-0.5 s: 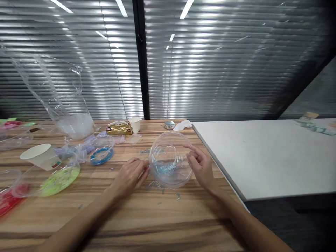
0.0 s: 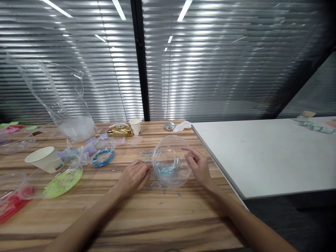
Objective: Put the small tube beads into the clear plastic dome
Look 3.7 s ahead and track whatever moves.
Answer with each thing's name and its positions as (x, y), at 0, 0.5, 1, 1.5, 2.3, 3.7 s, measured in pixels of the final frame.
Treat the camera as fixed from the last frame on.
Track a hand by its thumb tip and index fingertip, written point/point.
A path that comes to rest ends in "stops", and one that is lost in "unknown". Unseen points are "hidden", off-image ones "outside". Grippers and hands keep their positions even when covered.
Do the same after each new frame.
clear plastic dome with blue beads: (172, 162) (169, 164) (170, 167) (165, 166) (167, 163) (163, 164)
left hand: (150, 170)/(153, 171) (146, 168)/(148, 172) (151, 176)/(155, 174) (148, 172)/(152, 172) (154, 184)/(159, 183) (151, 182)/(161, 177)
right hand: (186, 155)/(181, 149) (185, 156)/(179, 151) (188, 155)/(181, 149) (184, 158)/(177, 152) (185, 155)/(178, 148) (180, 163)/(173, 150)

